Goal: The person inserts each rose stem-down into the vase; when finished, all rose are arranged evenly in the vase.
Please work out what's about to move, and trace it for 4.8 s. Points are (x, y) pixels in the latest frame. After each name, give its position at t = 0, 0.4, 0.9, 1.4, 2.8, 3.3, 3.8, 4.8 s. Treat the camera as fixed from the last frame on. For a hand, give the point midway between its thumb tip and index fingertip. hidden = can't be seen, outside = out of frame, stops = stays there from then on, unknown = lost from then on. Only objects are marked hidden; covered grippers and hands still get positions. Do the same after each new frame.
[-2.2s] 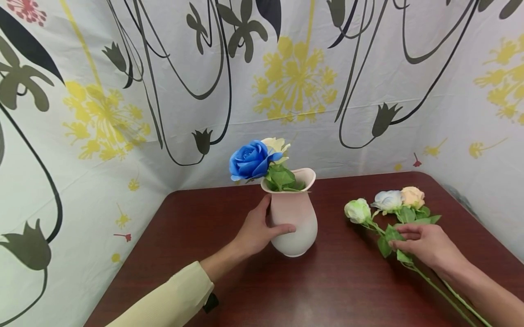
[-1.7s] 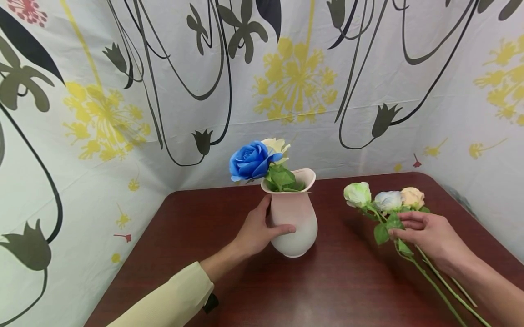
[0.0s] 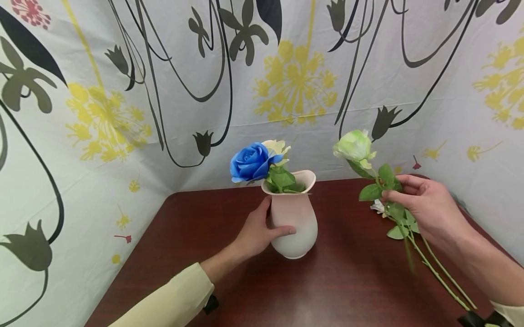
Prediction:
light green rose: (355, 147) (359, 139) (371, 123) (398, 105) hidden hidden (486, 64) (385, 86)
right hand: (386, 187) (386, 183) (387, 175) (393, 163) unknown

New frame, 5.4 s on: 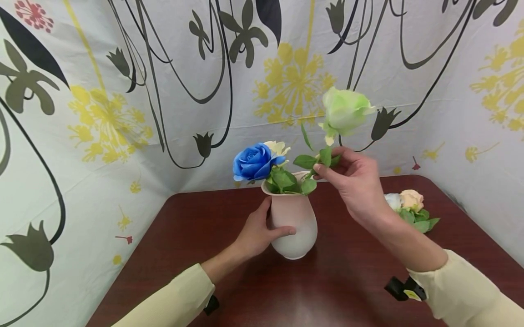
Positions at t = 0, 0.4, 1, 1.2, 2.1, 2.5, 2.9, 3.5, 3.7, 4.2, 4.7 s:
light green rose: (346, 111) (325, 123) (304, 130) (300, 131) (296, 134) (294, 135) (291, 138) (283, 142) (288, 140) (294, 139) (296, 139)
right hand: (321, 163) (309, 173) (301, 177) (300, 179) (302, 177) (297, 173) (293, 176) (291, 180) (293, 177) (299, 174) (322, 171)

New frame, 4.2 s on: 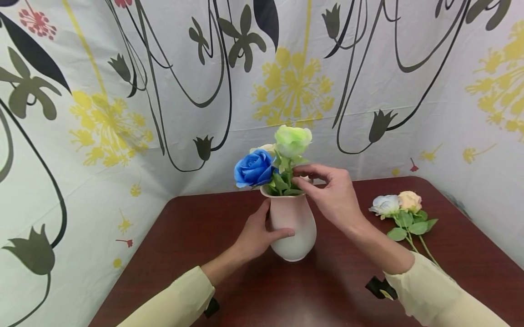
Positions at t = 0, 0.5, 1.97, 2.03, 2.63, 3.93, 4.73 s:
light green rose: (292, 142) (320, 149) stops
pale blue-white rose: (385, 205) (385, 205) (385, 205) (385, 205) (385, 205) (379, 206) (366, 207)
right hand: (297, 176) (319, 173) unknown

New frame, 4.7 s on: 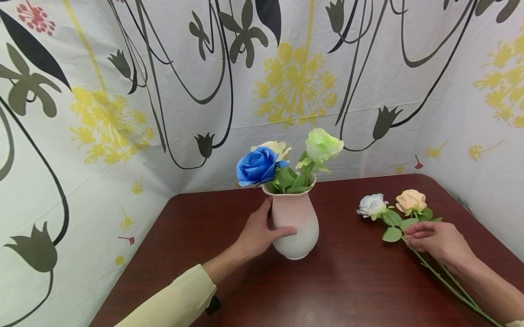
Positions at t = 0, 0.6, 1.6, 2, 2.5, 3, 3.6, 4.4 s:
pale blue-white rose: (372, 206) (370, 191) (370, 158) (377, 141) (402, 116) (415, 105) (420, 90) (483, 63)
right hand: (411, 237) (405, 229) (403, 201) (400, 190) (400, 175) (395, 165) (387, 154) (410, 123)

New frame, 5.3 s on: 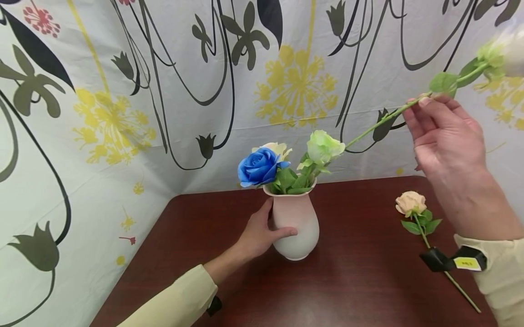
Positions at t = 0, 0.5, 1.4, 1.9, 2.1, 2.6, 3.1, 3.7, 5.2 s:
pale blue-white rose: (509, 53) (489, 60) (395, 84) (398, 65) (381, 68) (341, 95) (319, 108) (300, 121) (312, 125)
right hand: (432, 102) (412, 111) (352, 132) (352, 124) (345, 128) (325, 148) (316, 160) (309, 173) (312, 176)

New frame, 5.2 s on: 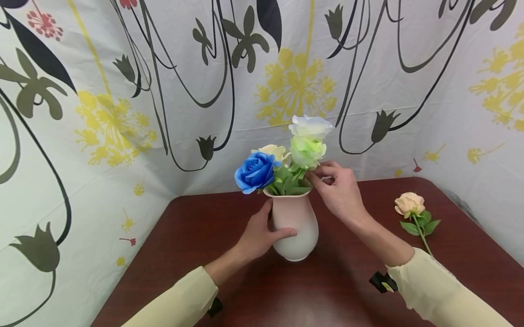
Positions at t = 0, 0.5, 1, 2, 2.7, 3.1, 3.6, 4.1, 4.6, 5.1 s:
pale blue-white rose: (310, 127) (308, 129) (288, 130) (287, 136) stops
right hand: (311, 176) (308, 179) (309, 174) (316, 172) (335, 177) (366, 179) (406, 187) (426, 203) (435, 218) (429, 228)

